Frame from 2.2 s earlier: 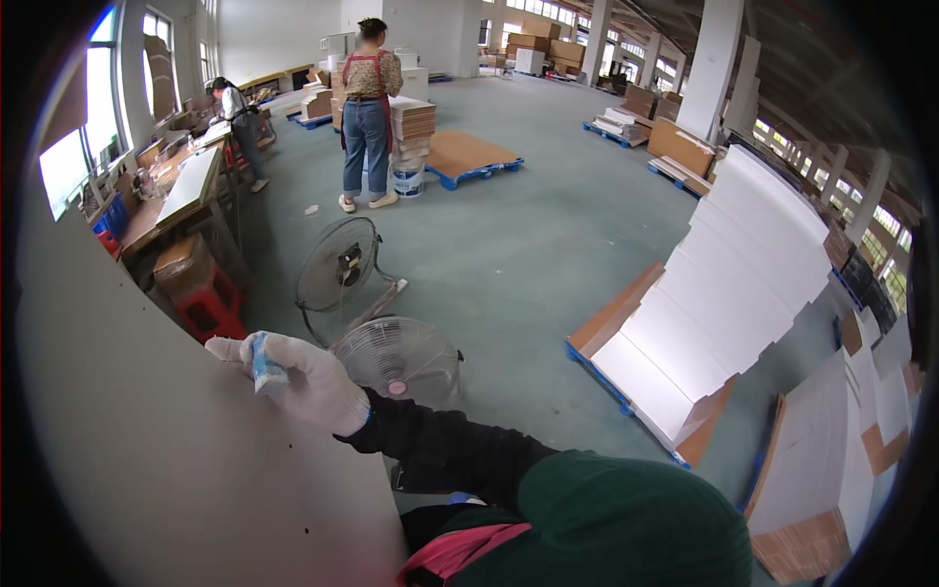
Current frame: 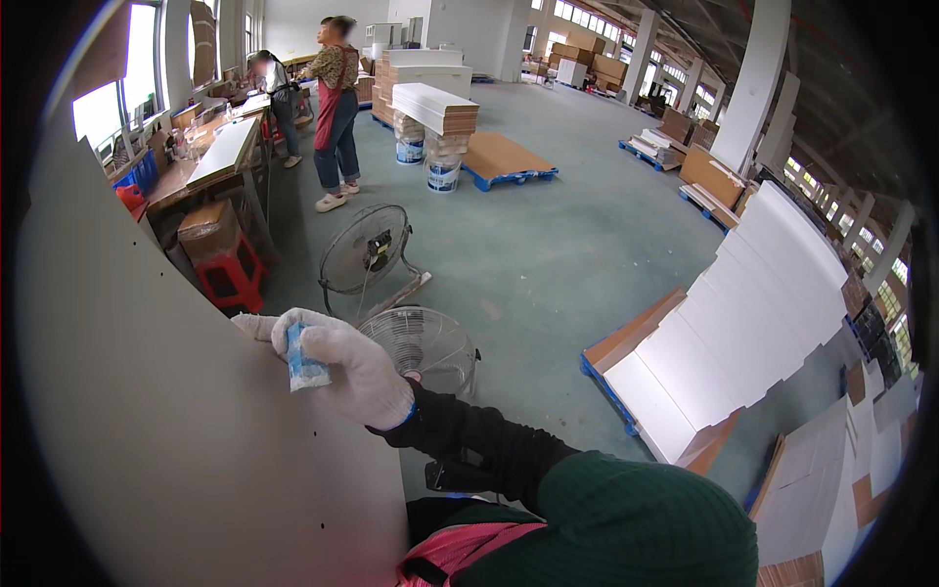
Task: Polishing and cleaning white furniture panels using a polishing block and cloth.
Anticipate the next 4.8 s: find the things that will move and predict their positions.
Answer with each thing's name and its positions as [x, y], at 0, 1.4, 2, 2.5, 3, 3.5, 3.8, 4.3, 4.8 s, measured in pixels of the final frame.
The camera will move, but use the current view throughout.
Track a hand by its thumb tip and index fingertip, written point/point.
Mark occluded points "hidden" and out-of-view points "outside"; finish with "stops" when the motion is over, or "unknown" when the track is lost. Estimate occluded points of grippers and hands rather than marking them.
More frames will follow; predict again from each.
white furniture panel: hidden [185, 434] [175, 539] [167, 569] [170, 571] [160, 546] [158, 547] [151, 535] outside
small blue polishing block: hidden [305, 364] [378, 405] [384, 511] [381, 511] [385, 508] [390, 508] [394, 504] [320, 466]

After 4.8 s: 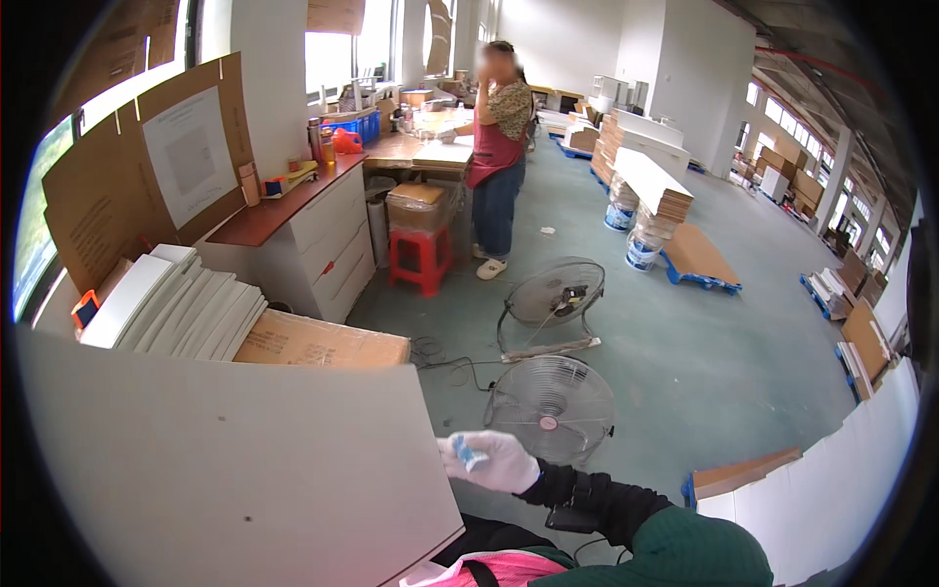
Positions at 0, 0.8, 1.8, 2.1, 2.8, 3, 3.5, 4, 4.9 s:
white furniture panel: [220, 462] [155, 477] [103, 325] [111, 316] [84, 347] stops
small blue polishing block: [467, 452] [335, 448] [323, 459] [329, 458] [327, 460] [325, 461] [321, 449] [317, 436] [314, 505]
left hand: outside outside [102, 366]/[104, 362] [108, 344]/[119, 349] [131, 335]/[139, 337] [118, 308]/[86, 276] [136, 513]/[93, 467] [143, 565]/[152, 561] outside
right hand: [465, 440]/[457, 451] [347, 435]/[327, 451] [329, 445]/[318, 456] [336, 445]/[323, 456] [333, 448]/[320, 456] [331, 451]/[319, 457] [350, 453]/[334, 453] [327, 422]/[318, 437] [321, 489]/[312, 511]

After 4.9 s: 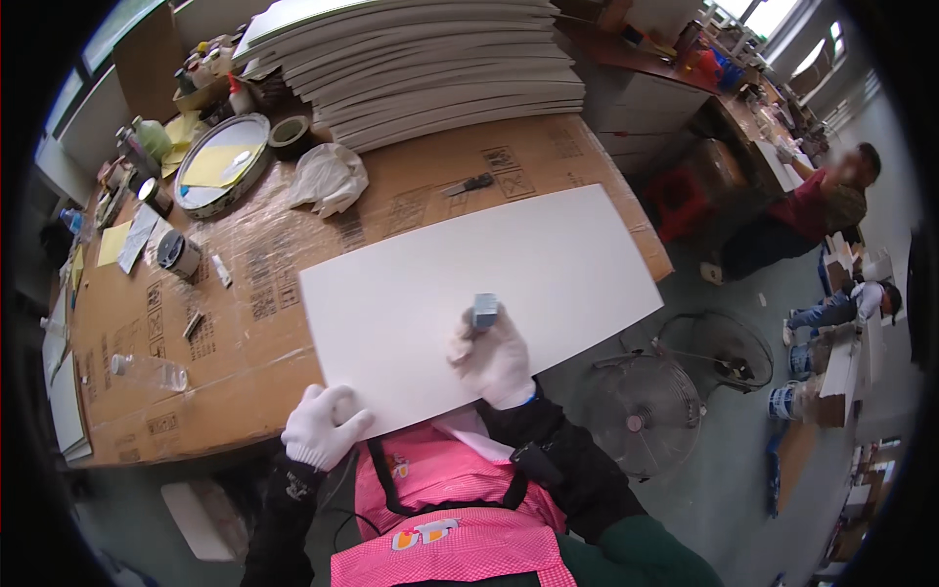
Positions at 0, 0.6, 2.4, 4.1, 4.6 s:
white furniture panel: [477, 305] [468, 310] [461, 306] [493, 295] [491, 297]
small blue polishing block: [484, 310] [294, 356] [219, 407] [318, 314] [337, 315]
left hand: [367, 422]/[338, 389] [323, 350]/[321, 343] [221, 390]/[228, 376] [335, 301]/[334, 290] [359, 300]/[339, 289]
right hand: [507, 304]/[476, 313] [537, 249]/[537, 234] [363, 378]/[359, 357] [383, 331]/[365, 292] [676, 280]/[695, 274]

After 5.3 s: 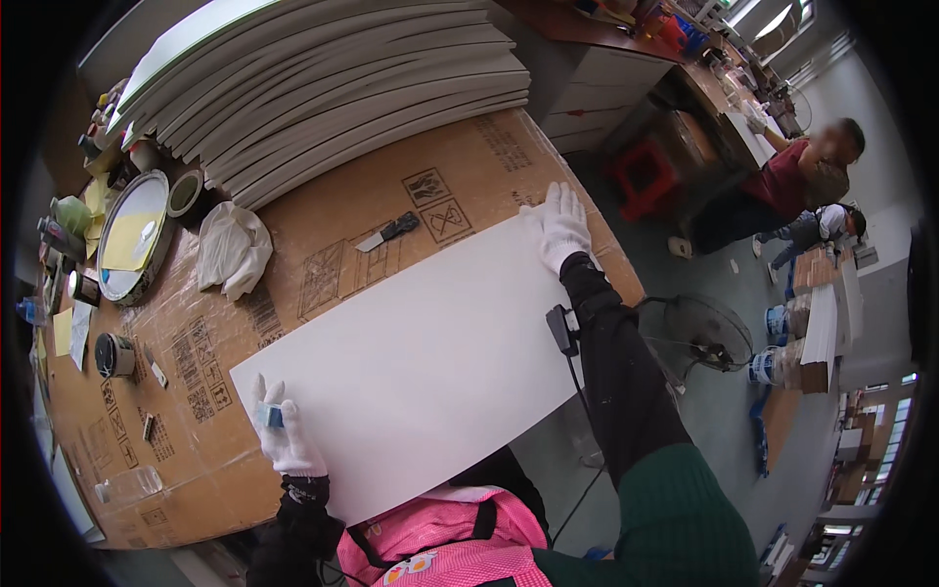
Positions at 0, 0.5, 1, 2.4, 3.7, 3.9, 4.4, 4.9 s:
white furniture panel: [425, 360] [447, 362] [428, 418] [406, 411] [387, 440] [388, 437] [417, 435] [410, 422]
small blue polishing block: [273, 417] [272, 397] [237, 488] [563, 396] [527, 384] [527, 388] [340, 459] [694, 324]
left hand: [289, 403]/[276, 386] [282, 388]/[276, 369] [250, 488]/[266, 465] [280, 365]/[243, 342] [326, 507]/[318, 517] [410, 513]/[385, 468] [281, 516]/[245, 504] [282, 483]/[330, 486]
right hand: [523, 215]/[553, 185] [612, 368]/[620, 358] [521, 426]/[490, 421] [588, 386]/[557, 385] [551, 392]/[519, 379] [546, 392]/[513, 382] [381, 468]/[333, 451] [702, 325]/[684, 310]

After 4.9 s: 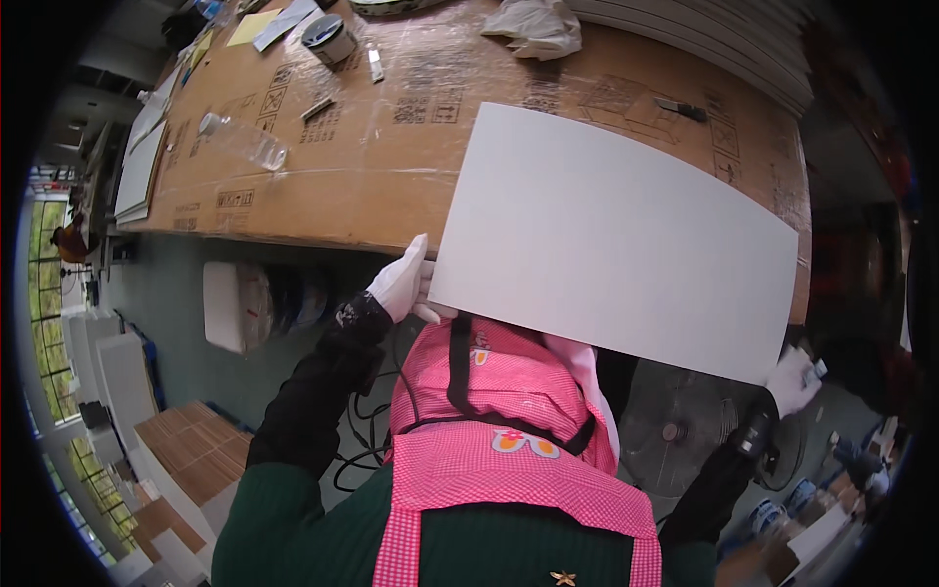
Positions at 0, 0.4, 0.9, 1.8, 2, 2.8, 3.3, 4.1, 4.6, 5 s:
white furniture panel: [624, 242] [607, 236] [616, 249] [688, 140] [670, 171] [665, 146] [648, 147] [827, 217] [648, 248] [603, 237]
small blue polishing block: [816, 370] [389, 343] [775, 347] [838, 265] [812, 246] outside [847, 101] [894, 287] [780, 366] [733, 288]
left hand: [418, 234]/[454, 274] [384, 240]/[438, 275] [433, 243]/[436, 256] [421, 173]/[410, 170] [406, 172]/[400, 158] [314, 24]/[313, 7] [307, 28]/outside [320, 73]/[279, 49] [404, 282]/[410, 271] [403, 256]/[410, 255]
right hand: [820, 375]/[816, 352] [406, 324]/[386, 319] [779, 353]/[758, 314] [847, 282]/[833, 264] [821, 241]/[810, 226] outside [845, 108]/[855, 125] [894, 309]/[884, 282] [783, 379]/[775, 358] [723, 316]/[719, 284]

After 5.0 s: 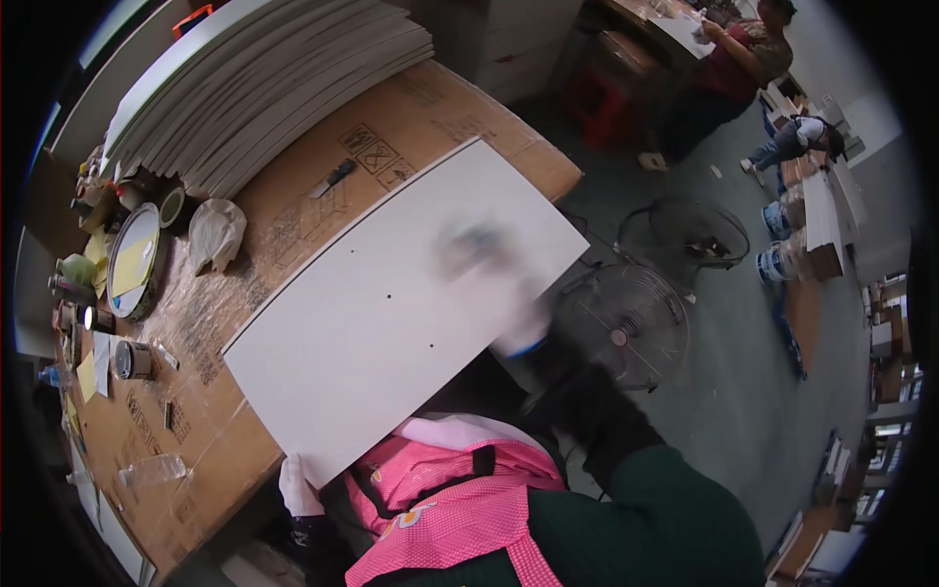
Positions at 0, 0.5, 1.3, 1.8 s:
small blue polishing block: [481, 242] [665, 210] [607, 155] [493, 139]
right hand: [496, 269]/[470, 253] [667, 209]/[647, 202] [618, 158]/[601, 159] [503, 131]/[486, 136]

